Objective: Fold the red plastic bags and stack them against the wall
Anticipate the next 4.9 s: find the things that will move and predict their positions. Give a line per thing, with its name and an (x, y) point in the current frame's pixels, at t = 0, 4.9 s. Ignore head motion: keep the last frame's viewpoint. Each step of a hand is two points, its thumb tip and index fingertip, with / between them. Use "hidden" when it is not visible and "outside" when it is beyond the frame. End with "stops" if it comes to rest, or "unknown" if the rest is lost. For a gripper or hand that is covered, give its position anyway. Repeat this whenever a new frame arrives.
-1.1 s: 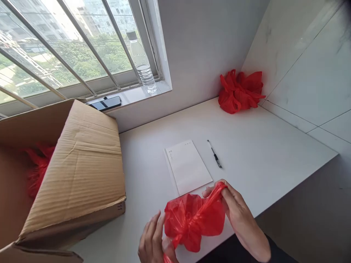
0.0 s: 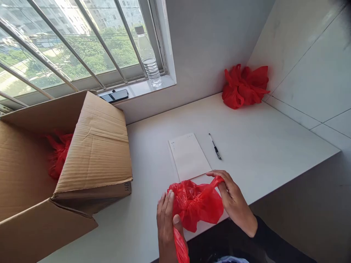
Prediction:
right hand: (218, 179)/(208, 174) (223, 100)/(224, 101)

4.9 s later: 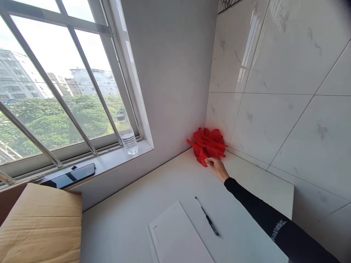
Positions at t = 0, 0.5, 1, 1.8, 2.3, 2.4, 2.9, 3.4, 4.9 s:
red plastic bag: (201, 154) (205, 179) outside outside outside outside outside outside outside
right hand: (205, 161)/(206, 161) (210, 175)/(211, 174) outside outside outside outside outside outside outside

